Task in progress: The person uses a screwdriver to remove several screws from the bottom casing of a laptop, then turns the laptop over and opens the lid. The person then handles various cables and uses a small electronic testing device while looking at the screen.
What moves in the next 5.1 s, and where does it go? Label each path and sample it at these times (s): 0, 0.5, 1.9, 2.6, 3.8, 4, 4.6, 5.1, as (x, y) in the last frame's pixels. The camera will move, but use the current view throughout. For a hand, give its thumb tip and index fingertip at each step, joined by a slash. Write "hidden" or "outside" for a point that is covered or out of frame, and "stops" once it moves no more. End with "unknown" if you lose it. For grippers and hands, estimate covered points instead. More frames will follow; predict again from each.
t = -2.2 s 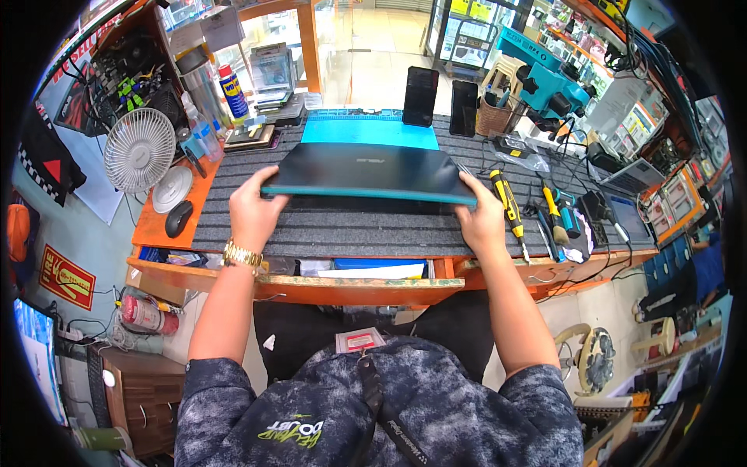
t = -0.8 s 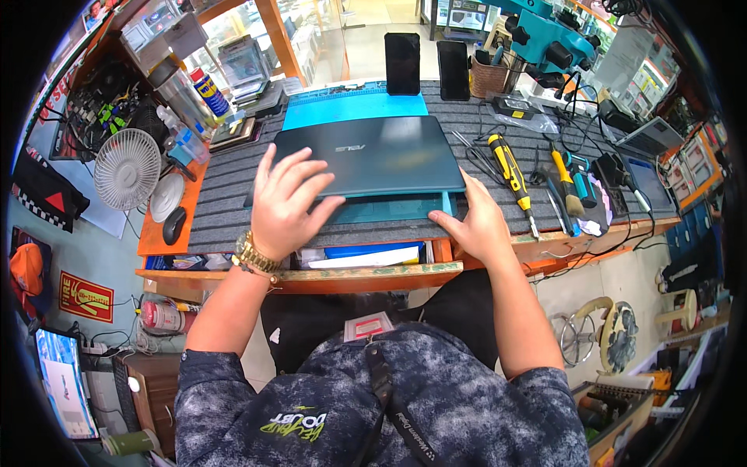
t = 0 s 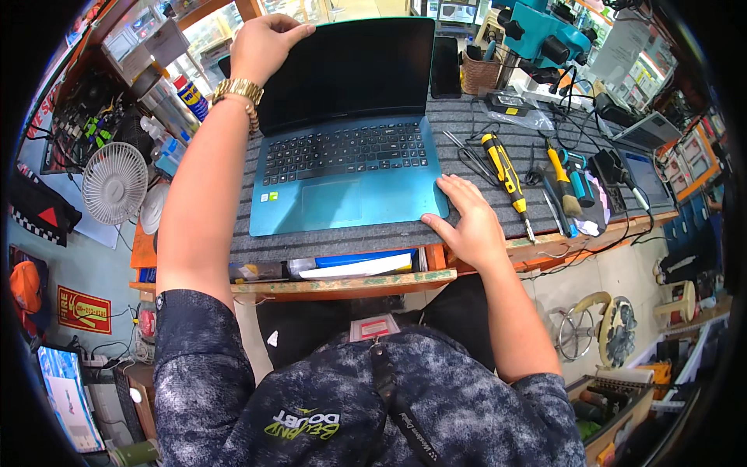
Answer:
left hand: (311, 31)/(296, 31) (322, 21)/(305, 23) (411, 142)/(414, 121) (253, 236)/(238, 214) (259, 266)/(251, 236) (262, 270)/(254, 237) (268, 278)/(247, 233) (267, 277)/(246, 230)
right hand: (429, 219)/(445, 182) (433, 215)/(446, 182) (433, 221)/(444, 186) (428, 192)/(443, 156) (438, 121)/(449, 112) (441, 122)/(452, 113) (479, 141)/(488, 133) (495, 164)/(505, 150)

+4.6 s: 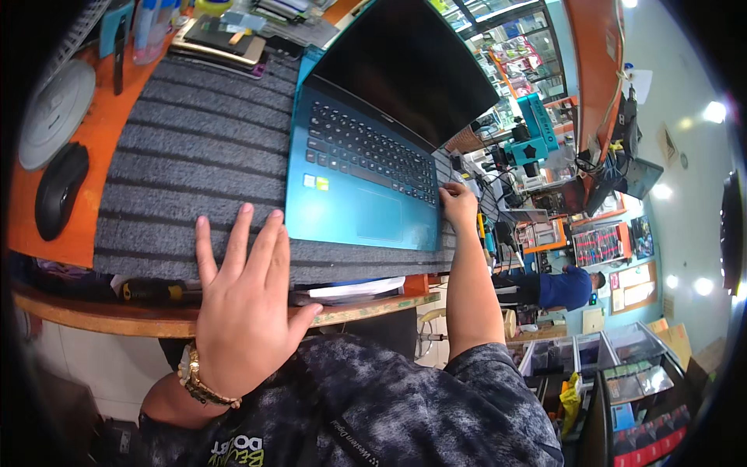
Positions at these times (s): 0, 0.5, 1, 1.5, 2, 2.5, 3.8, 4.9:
yellow and black electric screwdriver: (482, 228) (482, 228) (473, 230) (475, 232) (487, 259) (491, 241) (480, 241) hidden
left hand: (308, 308)/(279, 234) (295, 303)/(276, 228) (292, 292)/(279, 225) (279, 283)/(272, 225) (270, 275)/(268, 221) (268, 271)/(264, 219) (273, 271)/(270, 220) (275, 271)/(270, 222)
right hand: (444, 190)/(449, 186) (453, 214)/(460, 205) (467, 228)/(476, 219) (458, 235)/(468, 224) (475, 264)/(476, 250) (477, 241)/(482, 238) (479, 216)/(486, 202) (480, 173)/(476, 176)

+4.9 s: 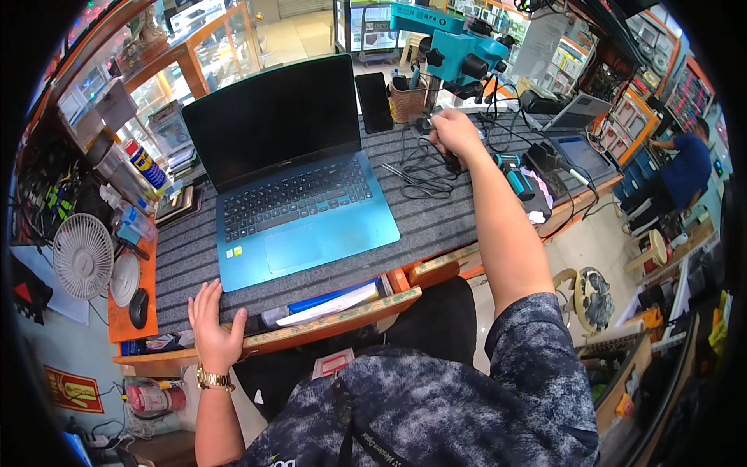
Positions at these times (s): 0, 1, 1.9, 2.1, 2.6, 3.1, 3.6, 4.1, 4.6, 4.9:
metal tweezers: (405, 177) (465, 160) (453, 177) stops
thin black laptop charger cable: (425, 170) (423, 179) (387, 178) (380, 183) (381, 185) (382, 186) (378, 188) (370, 191) (371, 192) (380, 191)
right hand: (433, 123)/(437, 128) (473, 123)/(482, 132) (377, 151)/(380, 153) (372, 156)/(378, 152) (378, 162)/(377, 173) (379, 165)/(378, 175) (374, 165)/(375, 174) (371, 164)/(369, 172) (370, 162)/(367, 161) (362, 151)/(367, 154)

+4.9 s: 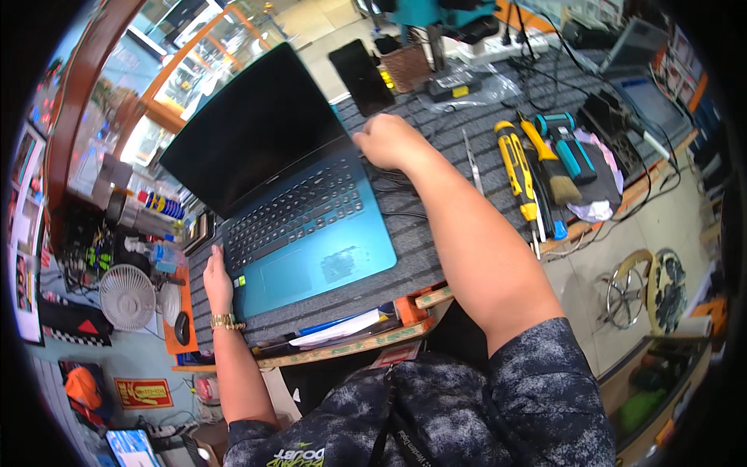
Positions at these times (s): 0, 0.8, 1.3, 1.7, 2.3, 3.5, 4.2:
thin black laptop charger cable: (391, 184) (439, 173) (421, 176) stops
left hand: (215, 251)/(226, 251) (231, 241)/(249, 250) (221, 216)/(246, 221) (217, 219)/(241, 222) (218, 225)/(239, 223) (243, 235)/(259, 253) (239, 234)/(245, 253)
right hand: (355, 144)/(367, 144) (377, 124)/(394, 128) (432, 174)/(429, 149) (432, 221)/(433, 180) (435, 214)/(436, 176) (430, 231)/(431, 193) (400, 252)/(415, 211)

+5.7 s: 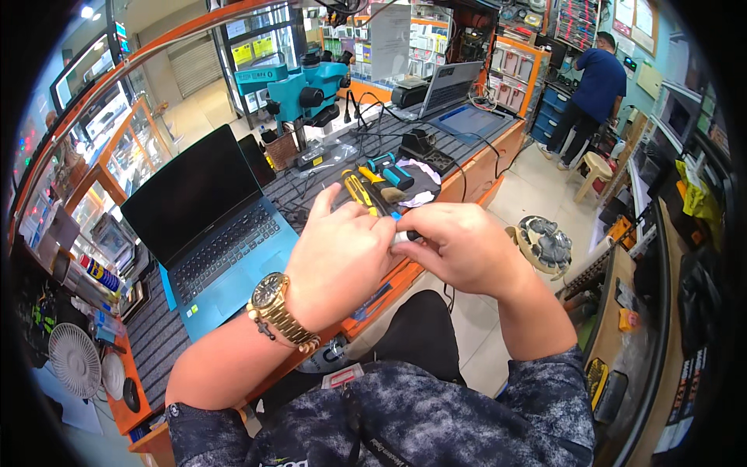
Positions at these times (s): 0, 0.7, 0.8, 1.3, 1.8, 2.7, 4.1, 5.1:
white-handled soldering iron with black cord: (399, 238) (297, 252) (291, 250) (278, 222) (355, 172) (378, 270) (391, 277) (358, 262)
left hand: (386, 256)/(390, 231) (300, 242)/(306, 227) (296, 240)/(301, 227) (291, 229)/(284, 219) (350, 197)/(340, 191) (449, 209)/(435, 211) (447, 219)/(436, 229) (388, 163)/(388, 186)
right hand: (407, 246)/(403, 224) (489, 164)/(488, 167) (511, 150)/(507, 154) (616, 148)/(607, 144) (464, 318)/(449, 303) (499, 128)/(487, 141) (465, 125)/(447, 132) (481, 241)/(466, 249)

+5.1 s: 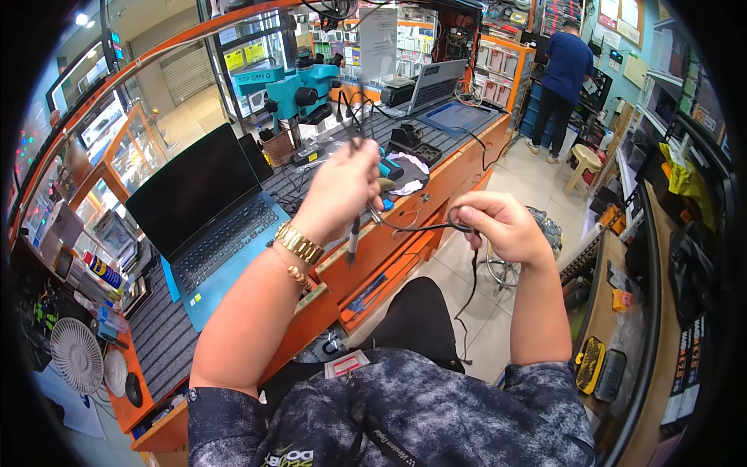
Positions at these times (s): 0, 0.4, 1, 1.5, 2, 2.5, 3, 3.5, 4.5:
white-handled soldering iron with black cord: (353, 243) (386, 276) (382, 265) (386, 262) (383, 245) (349, 259) (392, 272) (366, 272) (368, 250)
left hand: (376, 144)/(377, 164) (418, 185)/(412, 214) (410, 166)/(394, 204) (435, 177)/(435, 198) (375, 134)/(388, 162) (412, 181)/(405, 188) (455, 210)/(444, 202) (427, 197)/(419, 206) (382, 139)/(379, 180)
right hand: (462, 209)/(449, 218) (468, 149)/(463, 146) (466, 132)/(469, 138) (439, 127)/(431, 141) (417, 249)/(416, 254) (497, 169)/(493, 179) (453, 107)/(435, 116) (423, 152)/(417, 104) (386, 197)/(385, 175)

